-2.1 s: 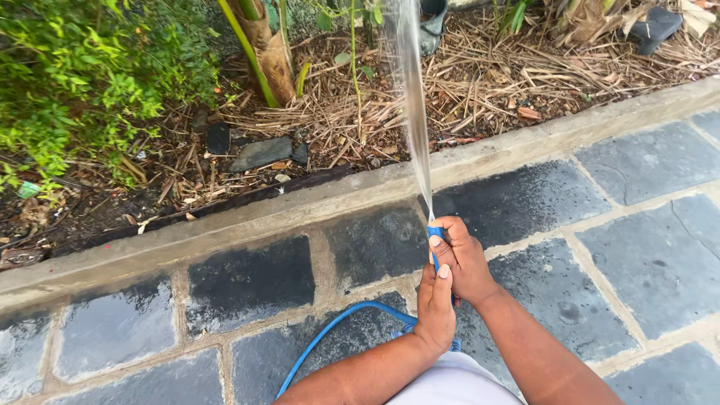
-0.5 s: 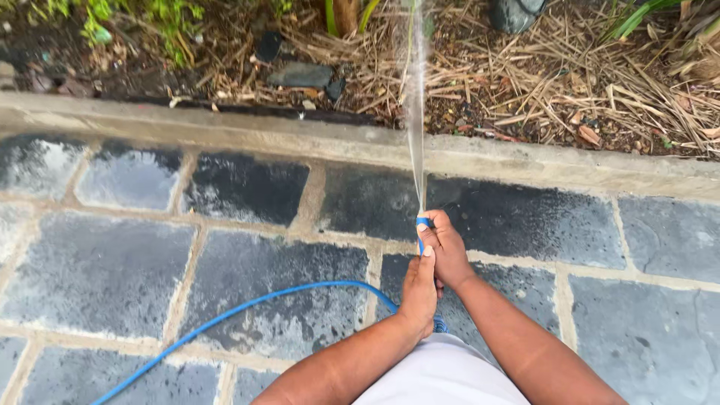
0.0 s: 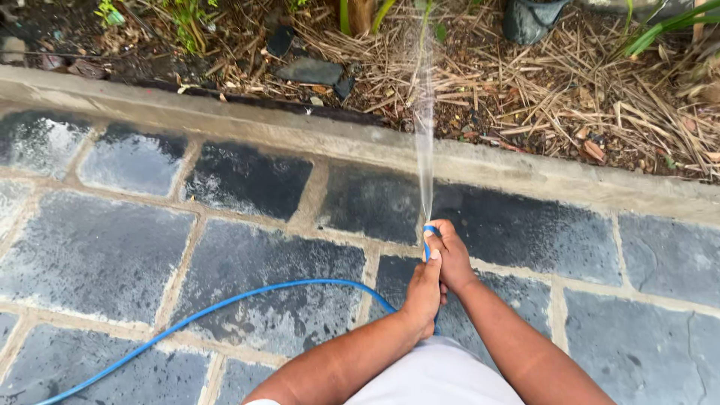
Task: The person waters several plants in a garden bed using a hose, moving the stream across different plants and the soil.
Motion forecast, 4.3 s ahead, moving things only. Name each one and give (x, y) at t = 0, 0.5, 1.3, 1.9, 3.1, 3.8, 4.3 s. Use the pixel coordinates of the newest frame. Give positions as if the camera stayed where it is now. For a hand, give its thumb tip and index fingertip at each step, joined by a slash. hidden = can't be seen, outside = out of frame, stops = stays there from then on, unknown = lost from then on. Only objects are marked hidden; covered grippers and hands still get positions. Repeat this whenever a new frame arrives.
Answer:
blue garden hose: (428, 243) (436, 252) (428, 226) (424, 226) (425, 248) (470, 231) (518, 196)
left hand: (434, 252)/(444, 273) (446, 259)/(451, 275) (427, 249)/(444, 264) (423, 249)/(440, 267) (432, 255)/(444, 273) (483, 247)/(483, 245) (449, 252)/(443, 242)
right hand: (428, 233)/(427, 228) (435, 237)/(432, 236) (424, 229)/(427, 219) (420, 230)/(423, 220) (424, 236)/(423, 234) (466, 203)/(463, 201) (537, 113)/(531, 114)

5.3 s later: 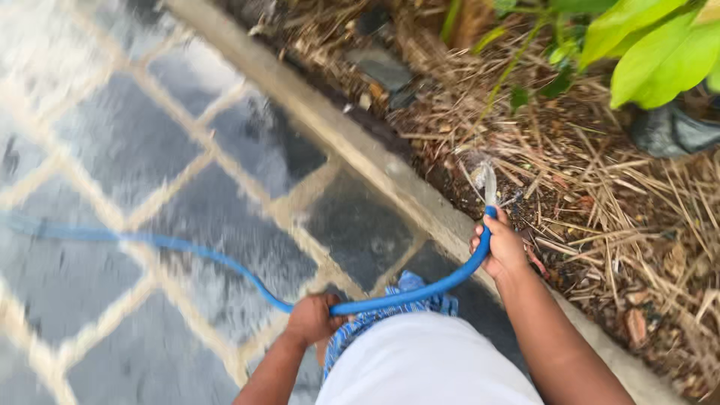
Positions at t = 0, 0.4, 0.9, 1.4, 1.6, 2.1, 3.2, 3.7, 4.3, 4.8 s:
blue garden hose: (456, 278) (508, 305) (578, 363) (562, 340) (578, 358) (681, 291) (713, 369) (708, 396) (690, 367) (706, 369)
left hand: (350, 318)/(336, 307) (396, 369)/(390, 363) (386, 379)/(383, 370) outside outside outside outside outside outside outside
right hand: (486, 217)/(487, 209) (523, 230)/(522, 219) (654, 290)/(653, 269) (554, 275)/(547, 256) (555, 294)/(547, 273) (687, 197)/(676, 201) (693, 282)/(685, 274) (690, 323)/(681, 312) (664, 329)/(652, 317) (688, 337)/(674, 319)

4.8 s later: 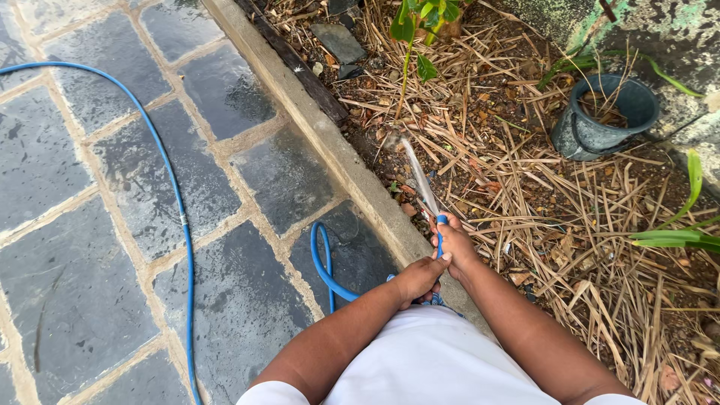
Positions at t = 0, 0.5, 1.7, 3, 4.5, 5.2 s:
blue garden hose: (440, 245) (441, 247) (439, 248) (439, 249) (429, 216) (387, 212)
left hand: (450, 255)/(444, 276) (449, 257)/(446, 277) (446, 258)/(444, 278) (445, 258)/(446, 279) (438, 248)/(434, 260) (397, 255)/(405, 248)
right hand: (439, 224)/(438, 214) (440, 226)/(438, 216) (437, 229)/(435, 218) (437, 229)/(436, 217) (422, 220)/(425, 203) (378, 222)/(384, 199)

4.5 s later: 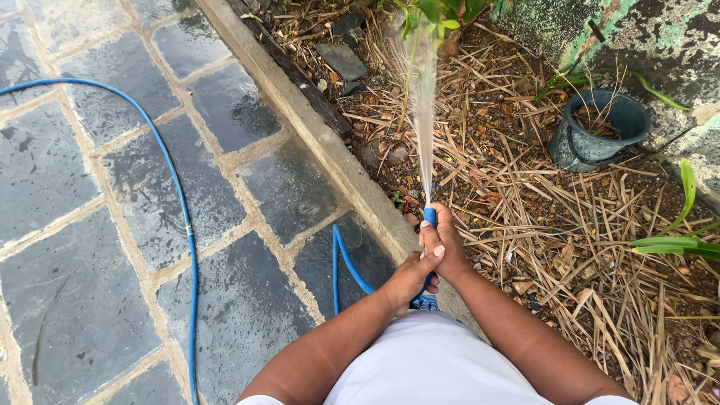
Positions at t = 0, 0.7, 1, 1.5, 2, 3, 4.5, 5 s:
blue garden hose: (430, 219) (390, 213) (393, 203) (417, 212) (454, 231) (423, 229) (421, 247) (416, 255)
left hand: (440, 249)/(435, 264) (401, 254)/(408, 249) (403, 244)/(407, 247) (418, 250)/(423, 265) (460, 268)/(456, 279) (432, 249)/(449, 261) (419, 252)/(446, 286) (421, 259)/(446, 294)
right hand: (424, 223)/(426, 208) (382, 222)/(388, 200) (384, 209)/(393, 188) (410, 219)/(417, 199) (448, 235)/(452, 217) (413, 234)/(420, 218) (415, 251)/(420, 238) (412, 259)/(415, 247)

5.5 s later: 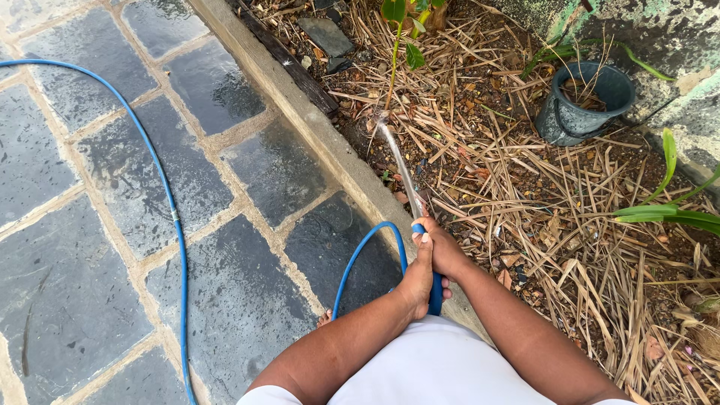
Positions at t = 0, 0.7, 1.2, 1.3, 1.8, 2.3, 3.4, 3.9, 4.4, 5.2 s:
blue garden hose: (419, 231) (424, 211) (425, 207) (426, 207) (442, 209) (451, 212) (410, 192) (493, 166) (497, 171) (492, 176)
left hand: (423, 235)/(448, 265) (431, 223)/(444, 246) (429, 223)/(441, 239) (431, 222)/(442, 239) (447, 224)/(455, 239) (453, 231)/(456, 242) (415, 211)/(426, 212) (507, 194)/(471, 130) (513, 201)/(481, 125) (497, 227)/(474, 133)
right hand: (412, 236)/(415, 224) (418, 217)/(422, 203) (417, 212)/(423, 198) (418, 212)/(424, 199) (434, 212)/(442, 198) (442, 215)/(451, 202) (402, 199)/(408, 180) (494, 76)/(490, 59) (515, 76)/(497, 54) (510, 85)/(491, 59)

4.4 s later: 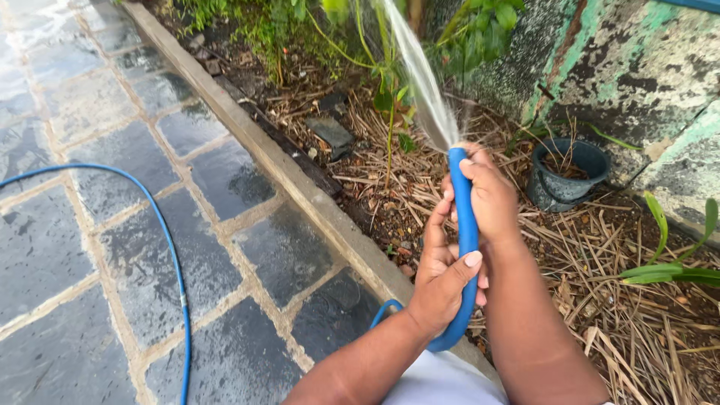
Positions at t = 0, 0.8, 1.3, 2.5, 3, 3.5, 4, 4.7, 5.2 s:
blue garden hose: (467, 231) (459, 233) (436, 241) (454, 255) (444, 260) (451, 270) (459, 274) (465, 289) (469, 293)
left hand: (478, 252)/(448, 195) (463, 270)/(441, 200) (422, 241)/(428, 200) (449, 259)/(452, 227) (438, 266)/(442, 235) (447, 272)/(453, 247) (453, 268)/(461, 249) (454, 271)/(459, 254) (457, 273)/(462, 256)
right hand: (469, 159)/(454, 145) (462, 165)/(447, 148) (430, 169)/(421, 158) (450, 196)/(442, 186) (439, 205)/(432, 197) (449, 218)/(443, 210) (453, 221)/(446, 215) (451, 232)/(445, 228) (456, 233)/(451, 228)

